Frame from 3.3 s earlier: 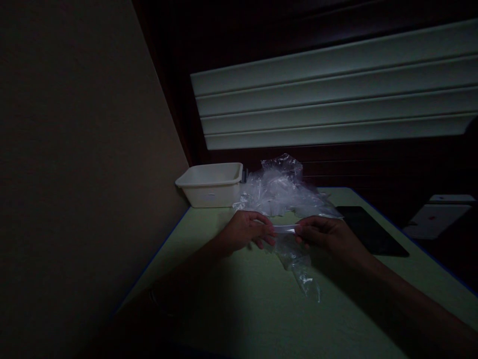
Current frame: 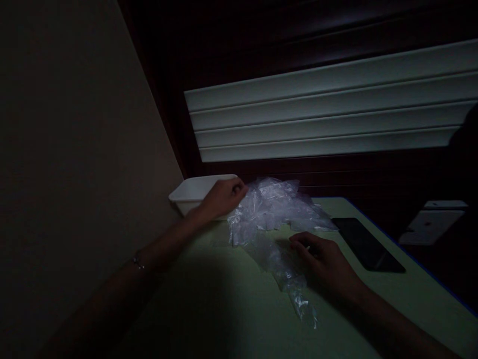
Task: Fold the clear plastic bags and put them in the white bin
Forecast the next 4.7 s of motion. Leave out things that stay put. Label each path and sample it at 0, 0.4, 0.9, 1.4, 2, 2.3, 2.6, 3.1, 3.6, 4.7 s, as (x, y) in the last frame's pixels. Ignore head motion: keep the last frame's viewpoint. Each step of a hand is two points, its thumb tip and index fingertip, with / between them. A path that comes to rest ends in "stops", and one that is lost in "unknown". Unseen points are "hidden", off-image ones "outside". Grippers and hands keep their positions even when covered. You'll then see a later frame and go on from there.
crumpled clear plastic bag: (288, 276) (288, 276) (285, 271) (294, 270) (287, 173) (293, 191) hidden hidden hidden hidden
clear plastic bag: hidden hidden (291, 202) (304, 194) (311, 217) (304, 233) (301, 234) (299, 238) (295, 239) (269, 261)
left hand: (246, 189)/(244, 192) (266, 243)/(267, 234) (267, 243)/(266, 226) (286, 274)/(284, 265) (282, 167)/(287, 163) (294, 198)/(299, 180) (265, 208)/(272, 197) (256, 215)/(259, 212) (285, 180)/(290, 166) (268, 249)/(263, 237)
right hand: (294, 243)/(287, 244) (296, 238)/(290, 235) (279, 196)/(279, 187) (324, 199)/(317, 193) (337, 223)/(329, 212) (330, 232)/(318, 223) (331, 232)/(320, 224) (324, 236)/(313, 229) (322, 236)/(310, 229) (306, 241)/(299, 240)

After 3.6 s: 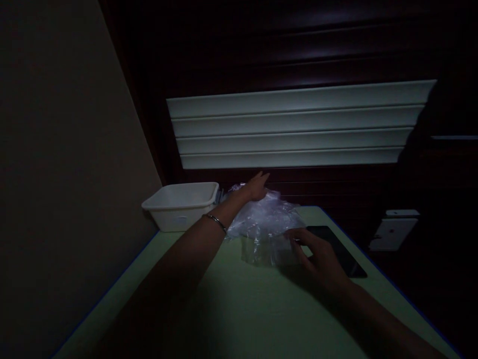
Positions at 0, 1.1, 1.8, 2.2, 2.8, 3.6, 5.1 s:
clear plastic bag: (269, 247) (242, 271) (255, 310) (255, 291) (260, 290) (254, 305) (249, 322)
left hand: (264, 189)/(269, 176) (241, 259)/(239, 247) (266, 265)/(262, 245) (277, 353)/(272, 319) outside/(261, 334) (257, 348)/(262, 326) (233, 283)/(242, 272)
right hand: (293, 244)/(283, 237) (278, 250)/(272, 249) (273, 272)/(271, 267) (276, 267)/(278, 259) (271, 289)/(262, 256) (276, 306)/(251, 278) (273, 310)/(253, 286)

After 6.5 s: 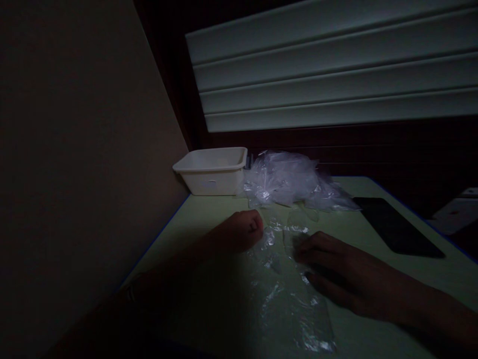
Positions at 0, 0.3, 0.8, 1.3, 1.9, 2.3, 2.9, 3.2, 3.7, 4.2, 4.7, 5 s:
left hand: (259, 232)/(260, 232) (266, 224)/(271, 222) (268, 242)/(285, 245) (268, 242)/(284, 244) (264, 226)/(273, 216) (266, 225)/(270, 216) (260, 222)/(264, 221) (261, 229)/(259, 236) (259, 208)/(254, 216) (263, 209)/(255, 206) (292, 207)/(285, 193) (289, 201)/(291, 185)

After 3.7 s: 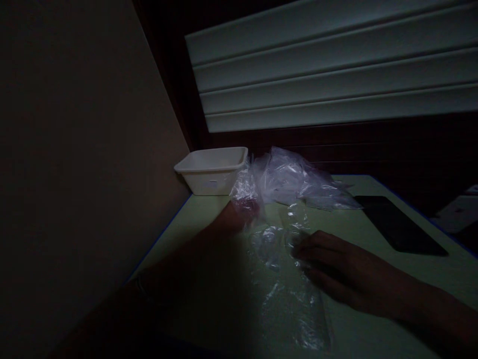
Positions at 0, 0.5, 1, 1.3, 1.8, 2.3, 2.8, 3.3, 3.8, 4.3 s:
clear plastic bag: (289, 286) (291, 286) (292, 286) (291, 285) (292, 286) (290, 287) (292, 294) (296, 296) (310, 298) (313, 300)
pile of clear plastic bags: (284, 181) (291, 181) (294, 182) (295, 180) (297, 180) (291, 182) stops
left hand: (260, 208)/(255, 215) (264, 209)/(256, 206) (293, 206)/(286, 192) (290, 200)/(292, 184) (287, 196)/(286, 175) (276, 223)/(280, 224) (277, 219)/(282, 215) (267, 247)/(274, 243) (280, 268)/(287, 255) (289, 290)/(299, 267)
right hand: (313, 275)/(295, 264) (314, 275)/(296, 267) (315, 275)/(298, 269) (314, 273)/(298, 268) (314, 274)/(295, 265) (313, 274)/(295, 267) (325, 292)/(308, 289) (326, 291)/(313, 288) (339, 238)/(341, 249) (330, 224)/(326, 224)

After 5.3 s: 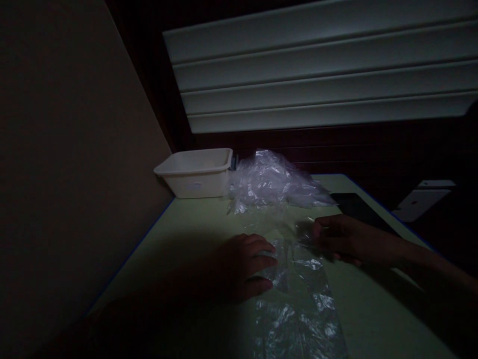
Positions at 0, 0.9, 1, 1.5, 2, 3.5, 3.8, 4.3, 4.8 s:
left hand: (272, 289)/(280, 265) (273, 291)/(283, 265) (273, 288)/(283, 264) (252, 246)/(258, 241) (256, 253)/(258, 249) (270, 258)/(287, 232) (275, 258)/(289, 247) (268, 247)/(276, 248) (266, 251)/(275, 248)
right hand: (311, 240)/(319, 244) (308, 256)/(320, 274) (307, 252)/(317, 270) (302, 257)/(299, 258) (289, 280)/(283, 282) (296, 214)/(298, 226) (295, 215)/(298, 226) (291, 233)/(288, 240) (290, 239)/(288, 251)

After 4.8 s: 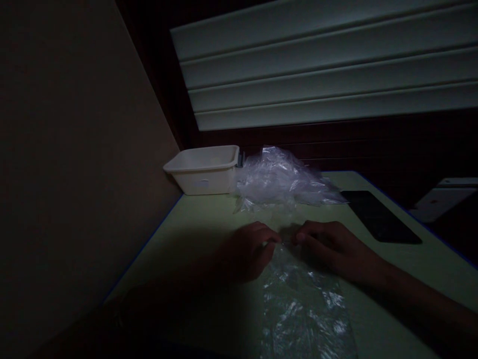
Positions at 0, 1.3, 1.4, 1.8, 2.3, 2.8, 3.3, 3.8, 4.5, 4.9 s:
clear plastic bag: (303, 296) (305, 299) (305, 298) (299, 298) (293, 297) (292, 297) (291, 297) (294, 298) (299, 301) (309, 300)
left hand: (273, 247)/(283, 245) (274, 271)/(288, 270) (275, 270)/(288, 269) (275, 273)/(288, 269) (273, 261)/(290, 261) (269, 247)/(278, 242) (273, 252)/(278, 242) (280, 250)/(281, 234) (290, 262)/(301, 224) (268, 244)/(268, 248)
right hand: (299, 237)/(297, 249) (325, 249)/(335, 255) (323, 247)/(334, 254) (314, 224)/(320, 244) (310, 228)/(306, 237) (306, 229)/(300, 237) (306, 231)/(302, 243) (305, 233)/(303, 243) (303, 233)/(302, 232) (311, 241)/(309, 241)

